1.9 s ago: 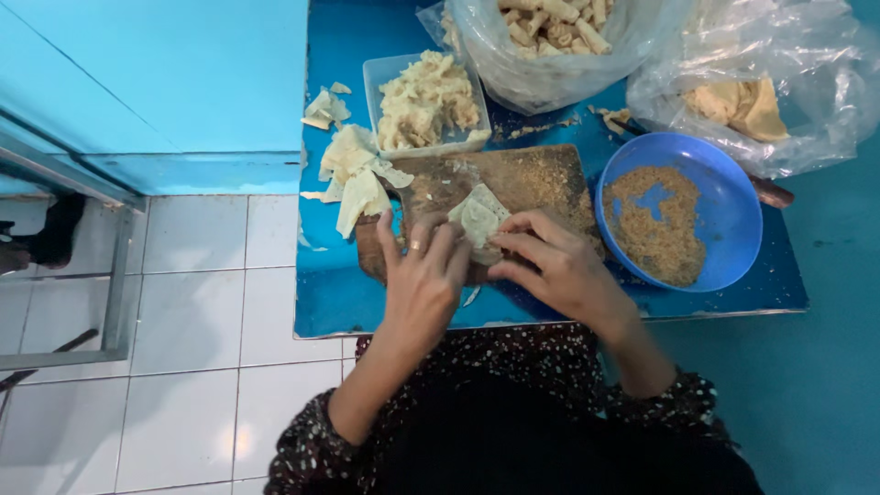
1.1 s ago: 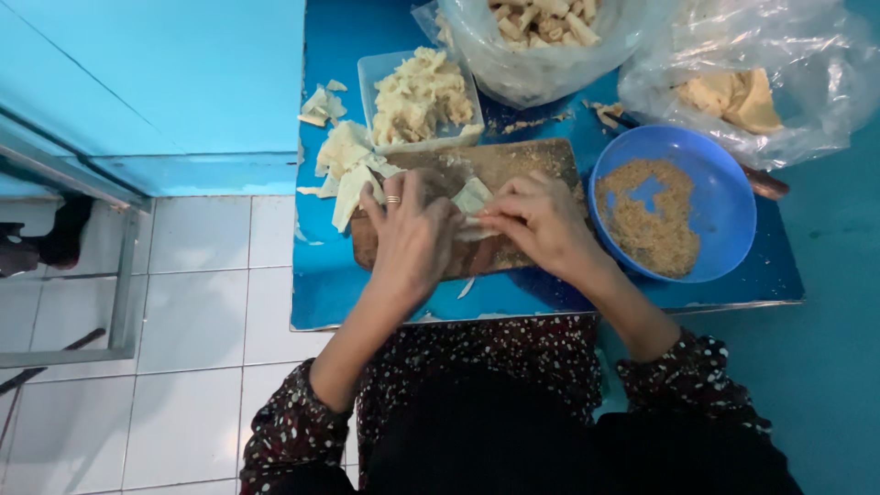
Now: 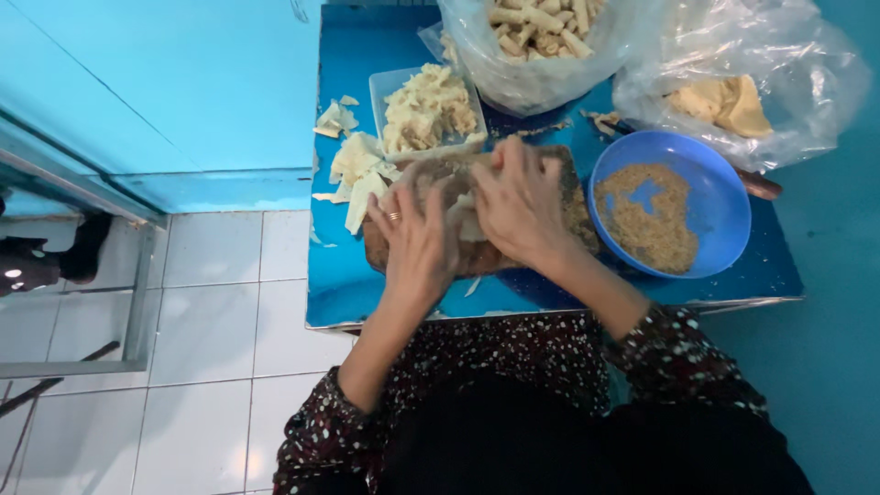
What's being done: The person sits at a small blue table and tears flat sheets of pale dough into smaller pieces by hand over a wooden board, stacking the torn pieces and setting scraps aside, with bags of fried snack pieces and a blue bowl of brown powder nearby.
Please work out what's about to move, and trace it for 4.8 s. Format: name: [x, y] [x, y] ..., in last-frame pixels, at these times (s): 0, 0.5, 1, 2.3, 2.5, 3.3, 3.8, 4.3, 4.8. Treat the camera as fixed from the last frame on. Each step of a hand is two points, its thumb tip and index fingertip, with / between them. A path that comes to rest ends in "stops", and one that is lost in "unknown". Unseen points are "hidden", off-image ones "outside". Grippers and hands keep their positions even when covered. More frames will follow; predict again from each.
pale dough wrapper: [466, 201] [479, 167] hidden hidden hidden hidden hidden hidden hidden
pale dough wrapper: [470, 228] [470, 228] [470, 228] [470, 228] [495, 218] [484, 216] [480, 208] stops
left hand: [452, 221]/[447, 182] [456, 220]/[446, 213] [475, 190]/[468, 179] [464, 223]/[462, 209] [476, 221]/[475, 205] [469, 233]/[466, 220] [459, 231]/[462, 219] [465, 225]/[461, 213] [473, 219]/[464, 212]
right hand: [472, 193]/[478, 180] [500, 170]/[506, 152] [667, 170]/[661, 144] [533, 220]/[529, 195] [523, 232]/[523, 204] [508, 227]/[511, 209] [480, 258]/[481, 203] [490, 226]/[487, 209] [495, 223]/[498, 209]

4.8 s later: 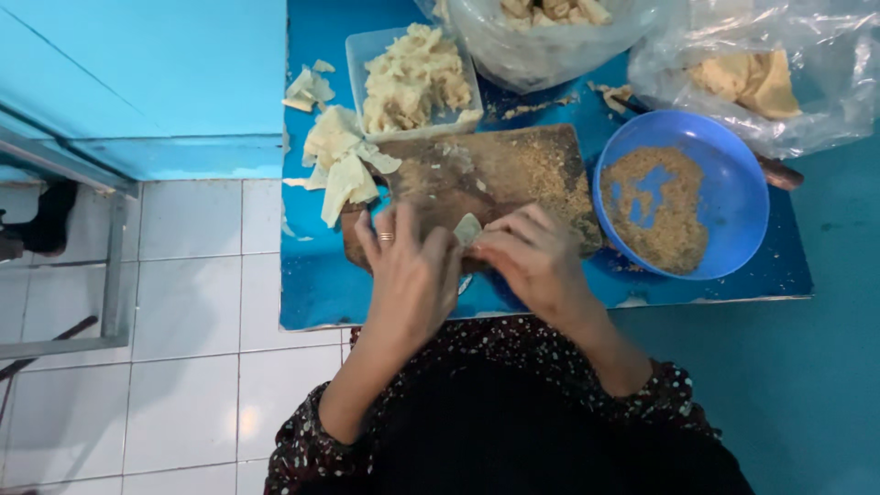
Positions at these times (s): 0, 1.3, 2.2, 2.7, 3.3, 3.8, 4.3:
pale dough wrapper: [467, 232] [466, 253] hidden hidden hidden hidden hidden
stack of pale dough sheets: [769, 84] [769, 84] [760, 77] [859, 93] [475, 239] [457, 244] [448, 239]
left hand: [455, 250]/[446, 242] [359, 284]/[338, 259] [403, 289]/[400, 272] [374, 296]/[372, 282] [458, 266]/[419, 208] [403, 276]/[436, 259] [420, 262]/[438, 259]
right hand: [478, 255]/[481, 241] [471, 258]/[481, 240] [755, 115]/[807, 98] outside [504, 279]/[488, 247] [477, 266]/[491, 239] [459, 285]/[471, 241]

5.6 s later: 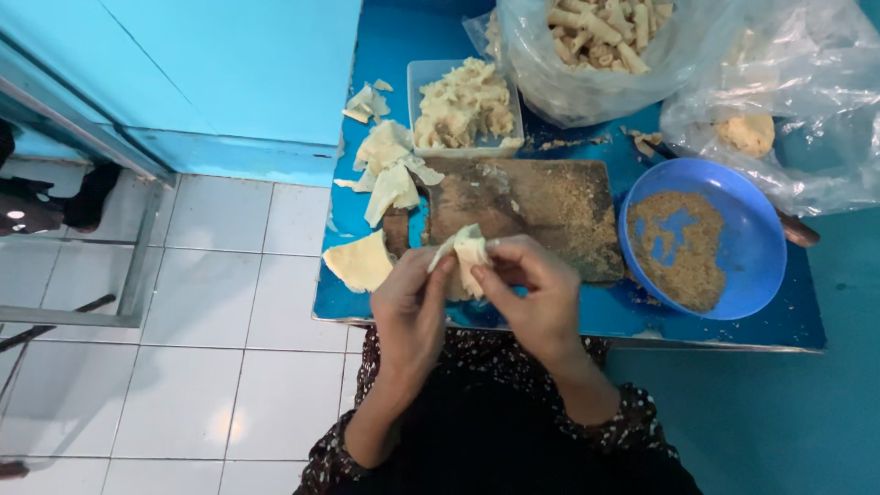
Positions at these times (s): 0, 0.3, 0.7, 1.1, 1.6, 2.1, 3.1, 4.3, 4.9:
stack of pale dough sheets: [463, 257] [528, 227] [564, 207] [464, 248] [471, 262] [476, 269] [456, 269] [461, 280] [421, 270]
pale dough wrapper: hidden hidden hidden hidden hidden hidden hidden [532, 246] [485, 230]
left hand: [451, 261]/[450, 249] [358, 249]/[356, 239] [383, 248]/[364, 220] [430, 257]/[460, 247] [467, 276]/[469, 259] [456, 271]/[462, 261] [444, 276]/[450, 261] [434, 277]/[449, 281] [389, 271]/[410, 268]
right hand: [481, 273]/[488, 253] [531, 230]/[533, 216] [564, 213]/[575, 201] [480, 276]/[486, 249] [492, 272]/[490, 265] [511, 254]/[506, 250] [484, 263]/[487, 256] [561, 244]/[556, 236] [499, 262]/[492, 241]

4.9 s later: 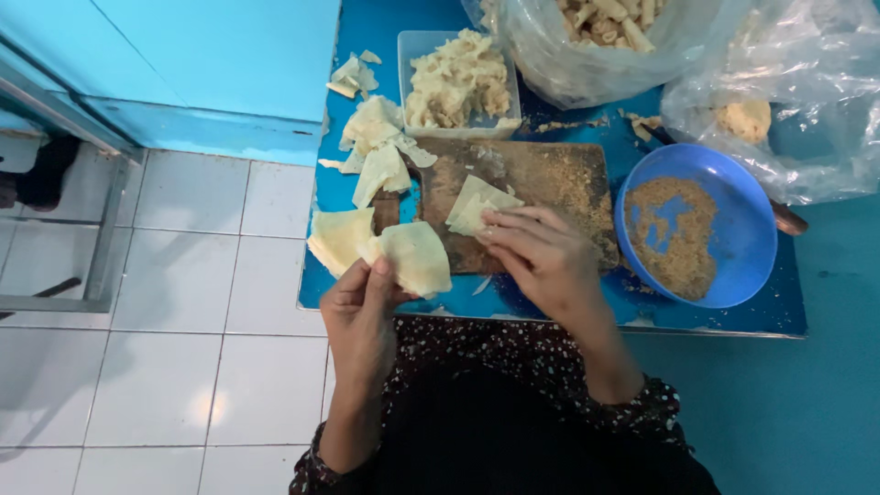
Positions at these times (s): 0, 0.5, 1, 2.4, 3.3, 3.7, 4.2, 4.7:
stack of pale dough sheets: [413, 257] [453, 265] [432, 265] [336, 250] stops
pale dough wrapper: hidden hidden hidden [468, 237] [488, 250] stops
left hand: [382, 260]/[402, 256] [446, 275]/[458, 270] [427, 276]/[428, 257] [401, 245]/[385, 216] [473, 254]/[462, 224] [468, 255]/[456, 228] [474, 256]/[463, 229] [467, 254]/[454, 228]
right hand: [495, 250]/[489, 229] [488, 264]/[493, 252] [515, 254]/[504, 250] [489, 253]/[467, 231] [489, 107]/[500, 96] [509, 111]/[505, 100] [479, 147]/[461, 128] [498, 173]/[466, 158]

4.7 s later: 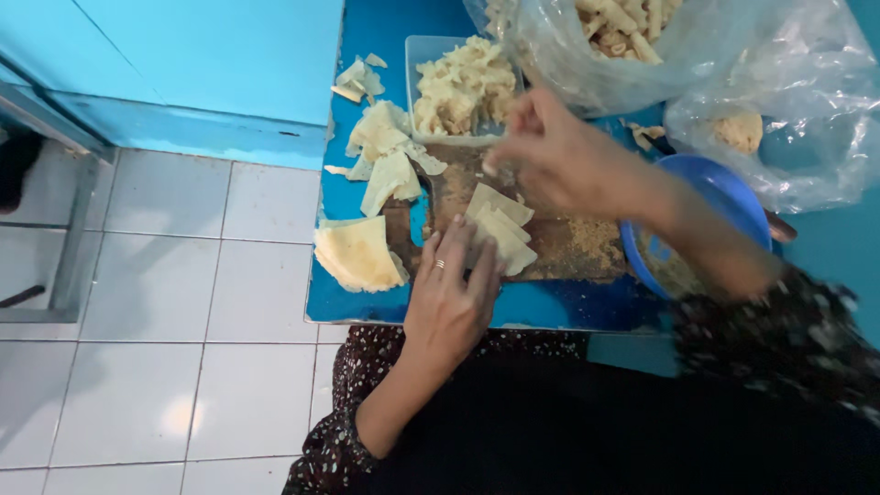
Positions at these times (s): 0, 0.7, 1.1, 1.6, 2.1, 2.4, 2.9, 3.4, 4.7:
pale dough wrapper: [512, 252] [512, 252] [512, 252] [512, 252] [512, 252] [501, 260] [511, 260] [506, 254] [504, 278]
left hand: [499, 265]/[487, 239] [509, 279]/[500, 253] [521, 295]/[518, 263] [507, 305]/[493, 286] [494, 288]/[485, 279] [491, 278]/[486, 272] [518, 280]/[519, 266] [512, 275]/[512, 270] [514, 316]/[518, 284]
right hand: [527, 184]/[496, 169] [552, 165]/[502, 153] [683, 217]/[654, 201] [679, 290]/[684, 256] [574, 274]/[590, 240] [541, 286]/[542, 264] [560, 275]/[559, 262] [535, 279]/[552, 252] [541, 314]/[542, 289]

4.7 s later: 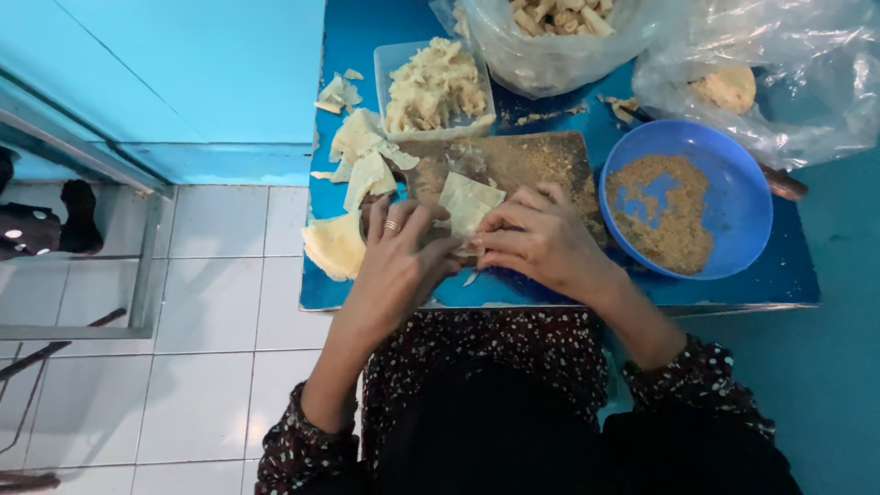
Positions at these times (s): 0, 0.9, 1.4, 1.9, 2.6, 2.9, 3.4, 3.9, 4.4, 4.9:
pale dough wrapper: [463, 242] [461, 209] [458, 198] [455, 193] [456, 170] [467, 156] hidden hidden hidden hidden
left hand: [456, 267]/[456, 238] [460, 245]/[454, 237] [455, 230]/[451, 220] [448, 218]/[448, 206] [438, 215]/[430, 174] [434, 210]/[426, 171] [440, 219]/[441, 198] [418, 192]/[404, 171] [428, 196]/[407, 187] [432, 184]/[416, 182]
right hand: [484, 265]/[481, 242] [476, 232]/[480, 218] [472, 221]/[474, 209] [468, 210]/[469, 198] [453, 175]/[465, 152] [469, 152]/[475, 137] [678, 24]/outside [645, 216]/[642, 192] [521, 190]/[534, 165] [488, 182]/[499, 158]

